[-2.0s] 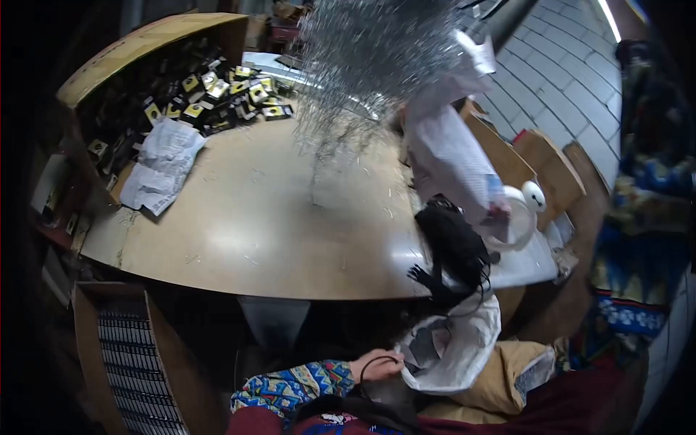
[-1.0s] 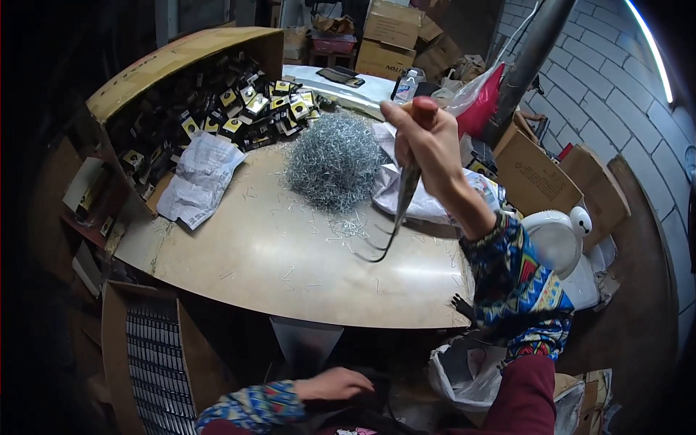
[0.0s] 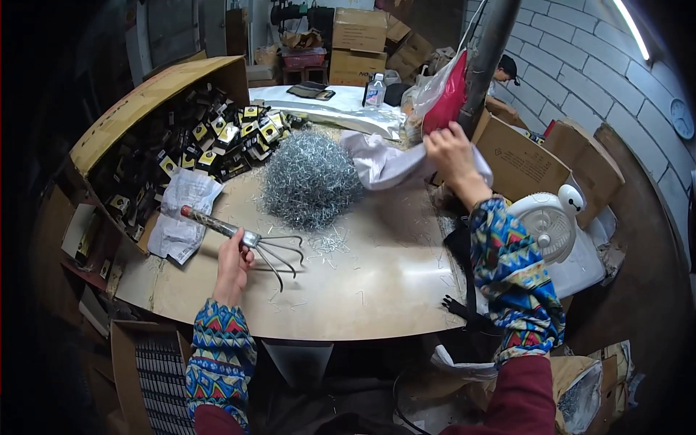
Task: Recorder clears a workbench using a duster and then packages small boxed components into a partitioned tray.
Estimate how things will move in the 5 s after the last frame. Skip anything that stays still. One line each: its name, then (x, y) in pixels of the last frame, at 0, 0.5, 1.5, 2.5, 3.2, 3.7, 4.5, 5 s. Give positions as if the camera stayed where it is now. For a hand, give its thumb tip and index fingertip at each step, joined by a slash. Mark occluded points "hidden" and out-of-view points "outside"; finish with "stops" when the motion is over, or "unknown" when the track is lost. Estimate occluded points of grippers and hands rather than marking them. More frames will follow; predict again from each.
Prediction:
large crumpled printed paper sheet: (402, 163) (401, 170) (374, 182) (407, 162) (514, 275) hidden hidden hidden
left hand: (238, 227)/(241, 241) (289, 222)/(281, 226) (322, 164)/(326, 183) (318, 145)/(316, 142) (417, 224)/(416, 220) (518, 321)/(513, 299) (542, 367)/(538, 345) (437, 407)/(441, 382)
right hand: (431, 150)/(429, 147) (426, 163)/(426, 162) (399, 172)/(403, 174) (470, 181)/(464, 176) (581, 322)/(577, 315) unknown

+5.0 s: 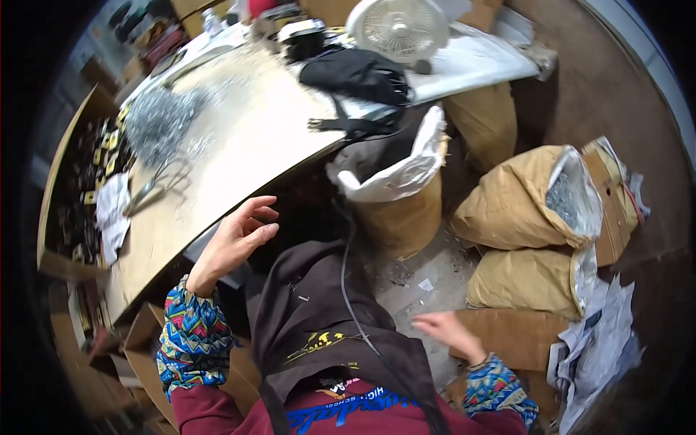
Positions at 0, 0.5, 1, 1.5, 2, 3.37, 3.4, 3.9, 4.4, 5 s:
hand rake with red-tipped handle: (153, 185) (153, 185) (153, 185) (153, 185) (153, 185) (149, 136) (153, 129) (183, 88) (211, 80) (211, 75)
small folded printed paper: (112, 215) (112, 215) (112, 215) (112, 215) (112, 215) (115, 218) (115, 218) (139, 152) (188, 133) (188, 133)
heap of small black and yellow boxes: (100, 163) (100, 163) (100, 163) (100, 163) (100, 163) (100, 163) (100, 163) (100, 163) (100, 163) (127, 162)
left hand: (273, 228)/(274, 202) (232, 296)/(234, 279) (362, 223)/(365, 214) (384, 262)/(388, 236) (251, 296)/(255, 287) (119, 221)/(115, 221) (118, 221)/(115, 221) (129, 122)/(126, 123) (129, 96)/(131, 98) (143, 98)/(133, 100)
right hand: (416, 327)/(414, 317) (295, 308)/(291, 270) (390, 319)/(411, 290) (557, 338)/(588, 333) unknown

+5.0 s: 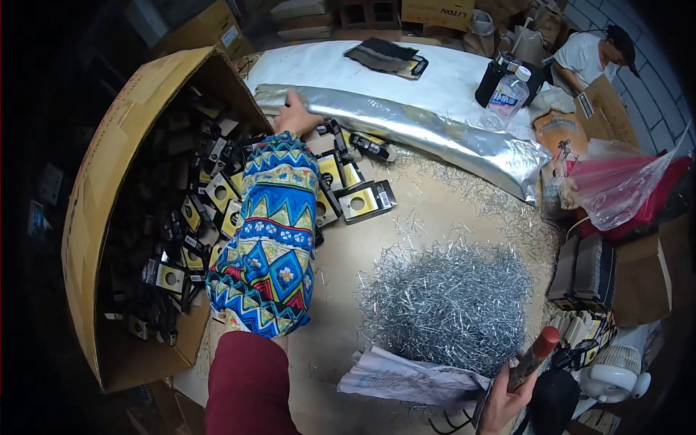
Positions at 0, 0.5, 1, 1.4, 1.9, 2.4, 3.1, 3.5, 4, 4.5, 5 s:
hand rake with red-tipped handle: (511, 381) (508, 387) (503, 390) (508, 395) (511, 423) outside outside outside outside outside outside
heap of small black and yellow boxes: (245, 201) (265, 245) (234, 254) (247, 294) (222, 298) (226, 322) (197, 363) (202, 354) (193, 351) (191, 326) (198, 317)
left hand: (321, 116)/(294, 96) (252, 200)/(258, 193) (367, 202)/(372, 163) (256, 245)/(265, 240) (354, 285)/(351, 259) (242, 319)/(243, 306) outside/(184, 427) (221, 421)/(192, 407) outside/(282, 432) (271, 432)/(266, 420) (325, 346)/(331, 327)
right hand: (504, 367)/(535, 345) (508, 382)/(518, 376) (489, 390)/(502, 377) (493, 408)/(506, 395) outside/(506, 425) outside outside outside outside outside outside

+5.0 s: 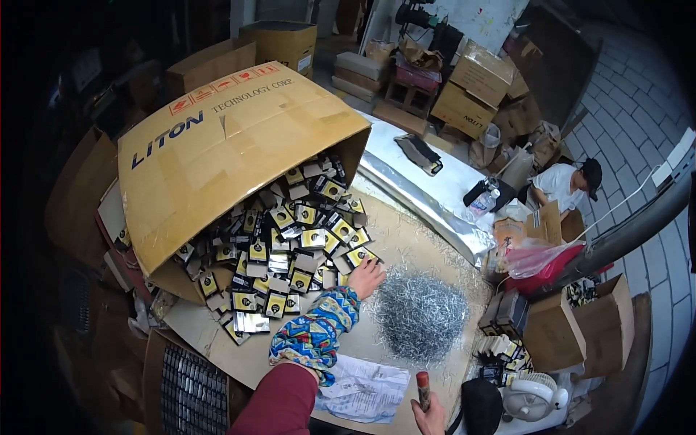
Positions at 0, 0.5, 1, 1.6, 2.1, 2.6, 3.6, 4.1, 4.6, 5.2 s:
hand rake with red-tipped handle: (425, 402) (464, 373) (470, 394) (486, 382) (534, 372) (524, 366) (504, 324) (486, 373) (478, 368) (541, 341)
tangled clump of metal pins: (421, 315) (421, 315) (421, 315) (421, 315) (421, 315) (421, 315) (398, 294) (413, 310) (429, 291) (434, 236)
small folded printed paper: (362, 389) (362, 389) (359, 381) (395, 206) (448, 263) (422, 296) (381, 294) (397, 306) (460, 252) (436, 202)
heap of small black and yellow boxes: (283, 245) (478, 402) stops
left hand: (375, 281)/(382, 269) (363, 354)/(348, 319) (346, 390)/(343, 373) (415, 278)/(417, 242) (461, 272)/(463, 256) (444, 313)/(454, 285) (407, 315)/(415, 296) (415, 328)/(425, 316) (513, 287)/(509, 262) (500, 233)/(484, 213)
right hand: (412, 402)/(421, 390) (455, 371)/(462, 367) (459, 390)/(467, 392) (479, 375)/(485, 369) (533, 358)/(535, 353) (529, 350)/(531, 348) (496, 308)/(497, 313) (490, 355)/(490, 356) (501, 350)/(498, 357) (576, 329)/(559, 334)

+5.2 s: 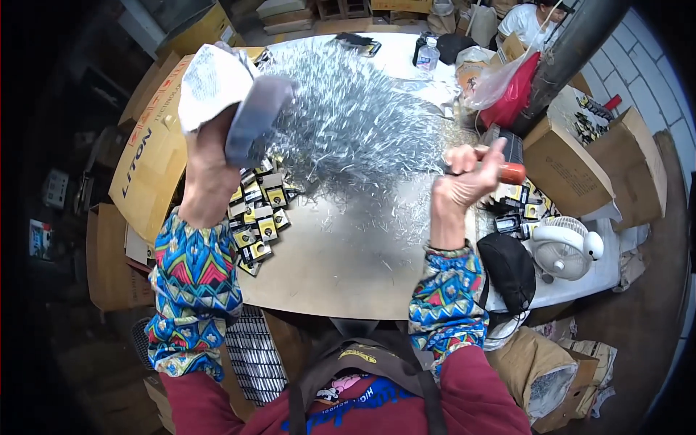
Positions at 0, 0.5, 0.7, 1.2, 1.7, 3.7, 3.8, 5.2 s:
hand rake with red-tipped handle: (455, 169) (443, 150) (457, 154) (473, 163) (454, 174) (458, 120) (459, 118) (459, 167)
tangled clump of metal pins: (348, 117) (307, 137) (312, 143) (329, 154) (327, 88) (324, 96) (323, 101) (386, 143)
small folded printed paper: (231, 98) (200, 130) (197, 139) (223, 148) (192, 67) (210, 63) (213, 63) (320, 146)
left hand: (213, 94)/(239, 84) (209, 126)/(197, 112) (203, 138)/(192, 124) (220, 141)/(215, 123) (161, 76)/(186, 56) (205, 50)/(201, 37) (215, 55)/(209, 42) (329, 208)/(317, 190)
right hand: (507, 142)/(482, 154) (505, 117)/(487, 136) (532, 123)/(515, 140) (541, 133)/(526, 149) (512, 142)/(496, 161) (524, 86)/(508, 103) (523, 84)/(508, 101) (416, 190)/(418, 191)

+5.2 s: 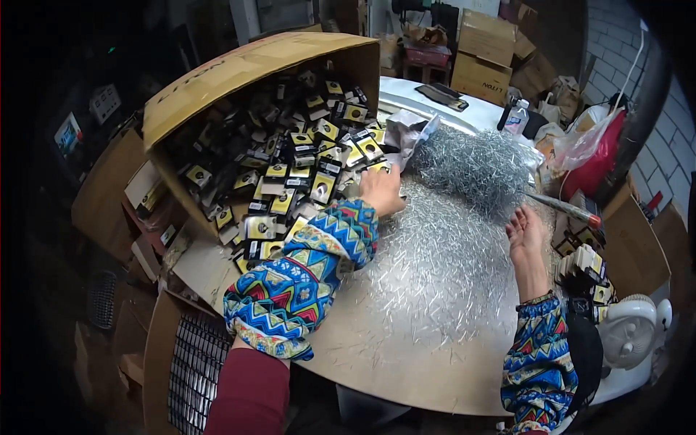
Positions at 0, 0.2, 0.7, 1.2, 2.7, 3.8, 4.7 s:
small black and yellow box: hidden (351, 234) (332, 315) (313, 434) outside outside outside
left hand: (397, 200)/(391, 170) (382, 209)/(369, 176) (336, 331)/(322, 306) (306, 430)/(316, 422) (356, 429)/(361, 425) outside/(344, 429) outside
right hand: (524, 203)/(523, 208) (504, 241)/(506, 237) (388, 371)/(388, 362) (326, 426)/(323, 427) (426, 377)/(425, 365) outside/(357, 427) outside

